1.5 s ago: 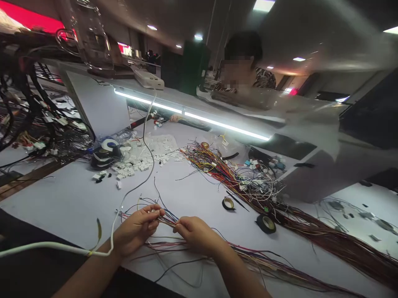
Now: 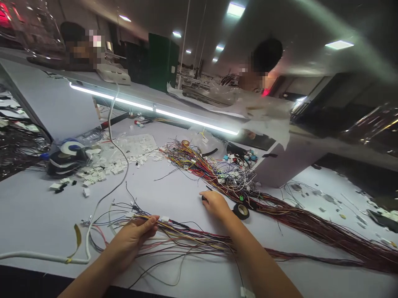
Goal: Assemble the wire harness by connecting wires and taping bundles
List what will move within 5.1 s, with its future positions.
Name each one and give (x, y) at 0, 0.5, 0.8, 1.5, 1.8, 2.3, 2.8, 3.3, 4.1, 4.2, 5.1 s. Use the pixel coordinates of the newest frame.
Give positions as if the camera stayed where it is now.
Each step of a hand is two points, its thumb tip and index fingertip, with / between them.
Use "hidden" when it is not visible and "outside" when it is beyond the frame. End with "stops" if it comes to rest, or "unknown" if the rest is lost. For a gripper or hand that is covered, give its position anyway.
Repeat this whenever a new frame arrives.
thin black tape roll: (204, 198) (196, 202) (188, 201) (163, 216) (164, 216) (163, 216) (162, 227) (148, 243) (162, 233) (161, 232) (183, 228)
multicolored wire harness: (185, 235) (185, 235) (185, 236) (174, 243) (177, 237) (182, 235) (180, 242) (169, 243) (175, 246) (175, 241) (178, 240)
left hand: (157, 221)/(157, 218) (159, 217)/(160, 217) (160, 217)/(160, 216) (157, 217)/(162, 216) (156, 220)/(161, 213) (154, 222)/(155, 219) (156, 233)/(156, 223) (159, 224)/(160, 228) (158, 223)/(162, 222) (161, 216)/(164, 217) (179, 208)/(185, 213)
right hand: (203, 201)/(200, 193) (205, 211)/(201, 201) (191, 206)/(189, 208) (160, 222)/(166, 218) (160, 223)/(165, 219) (154, 232)/(157, 217) (156, 249)/(133, 210) (164, 236)/(159, 212) (168, 227)/(166, 214) (173, 231)/(167, 211) (187, 222)/(180, 218)

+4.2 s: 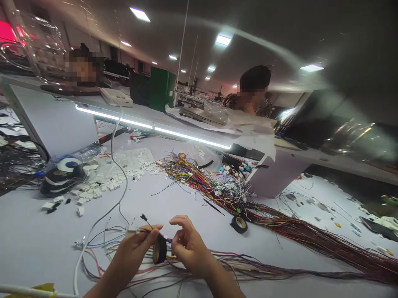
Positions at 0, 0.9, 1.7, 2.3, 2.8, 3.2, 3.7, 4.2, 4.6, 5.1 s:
thin black tape roll: (160, 249) (183, 243) (197, 244) (207, 241) (199, 247) (211, 245) (206, 247) (201, 248) (193, 253) (193, 254)
multicolored wire harness: (174, 258) (177, 257) (191, 258) (200, 254) (196, 262) (197, 261) (193, 267) (196, 262) (195, 267) (182, 268)
left hand: (160, 232)/(163, 233) (178, 223)/(184, 228) (194, 224)/(195, 230) (211, 225)/(210, 229) (201, 216)/(198, 226) (204, 239)/(204, 242) (209, 273)/(208, 283) (212, 239)/(204, 246) (213, 244)/(202, 249) (199, 240)/(196, 247)
right hand: (171, 247)/(166, 226) (185, 237)/(179, 233) (201, 240)/(195, 238) (210, 245)/(207, 234) (202, 250)/(195, 239) (209, 238)/(204, 237) (196, 249)/(192, 242) (206, 265)/(205, 261) (208, 263)/(196, 259) (199, 260)/(197, 250)

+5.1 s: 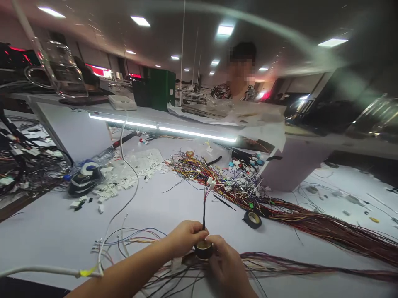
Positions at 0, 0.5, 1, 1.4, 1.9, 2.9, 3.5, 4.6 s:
thin black tape roll: (203, 248) (217, 241) hidden hidden hidden (239, 215) stops
multicolored wire harness: (194, 262) (204, 261) (201, 261) (202, 258) (207, 257) (190, 261) (190, 259) (184, 260)
left hand: (209, 235)/(207, 242) (208, 243)/(202, 250) (204, 247)/(205, 251) (205, 237)/(203, 249) unknown
right hand: (211, 255)/(208, 245) (212, 243)/(211, 235) (209, 245)/(201, 243) (210, 239)/(211, 247) (213, 238)/(200, 231) (196, 262)/(192, 255) (199, 254)/(199, 250) (196, 243)/(188, 241)

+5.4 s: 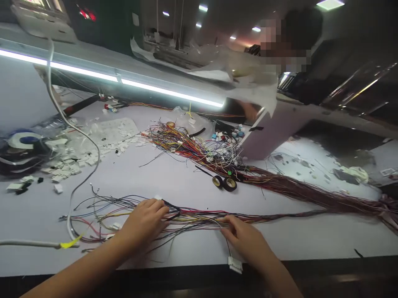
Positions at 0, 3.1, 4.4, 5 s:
multicolored wire harness: (193, 220) (194, 205) (184, 213) (175, 211)
left hand: (166, 220)/(169, 216) (203, 199)/(206, 197) (167, 250)/(189, 216) (126, 213)/(130, 206)
right hand: (225, 230)/(222, 225) (208, 201)/(205, 198) (176, 194)/(170, 184) (175, 180)/(170, 175)

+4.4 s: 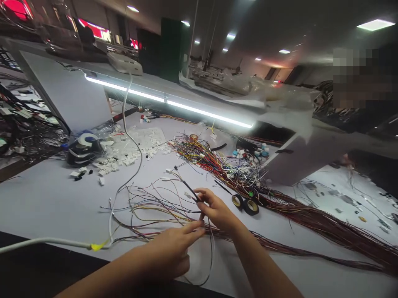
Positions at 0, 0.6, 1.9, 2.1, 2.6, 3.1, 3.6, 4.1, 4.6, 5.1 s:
multicolored wire harness: (205, 225) (195, 221) (188, 221) (182, 219) (180, 218) (182, 215) (188, 222) (197, 222) (202, 216) (204, 220)
left hand: (186, 260)/(209, 230) (153, 213)/(155, 207) (176, 282)/(188, 251) (147, 239)/(158, 227) (152, 225)/(163, 210) (156, 217)/(165, 202) (156, 211)/(154, 212) (175, 182)/(178, 184) (170, 189)/(171, 191) (196, 191)/(196, 192)
right hand: (199, 204)/(193, 193) (196, 191)/(192, 184) (196, 229)/(189, 216) (194, 241)/(188, 229) (196, 237)/(191, 222) (198, 237)/(194, 224) (204, 224)/(201, 216) (201, 194)/(198, 186) (206, 188)/(206, 182) (207, 189)/(204, 186)

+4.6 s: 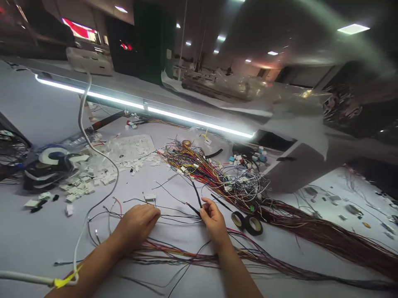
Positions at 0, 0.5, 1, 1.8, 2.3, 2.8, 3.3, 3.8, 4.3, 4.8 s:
multicolored wire harness: (198, 248) (200, 254) (187, 248) (200, 251) (193, 249) (175, 254) (162, 256) (166, 255) stops
left hand: (158, 215)/(160, 217) (189, 217)/(189, 216) (148, 184)/(150, 182) (193, 214)/(197, 211) (164, 220)/(166, 227) (133, 213)/(135, 214) (109, 226)/(116, 215) outside/(163, 264) outside/(160, 269) unknown
right hand: (202, 209)/(201, 200) (203, 210)/(199, 205) (193, 220)/(188, 219) (200, 210)/(195, 217) (199, 212)/(193, 214) (188, 223)/(184, 208) (175, 233)/(170, 229) (175, 235)/(169, 233) (173, 237)/(168, 236) (173, 237)/(168, 236)

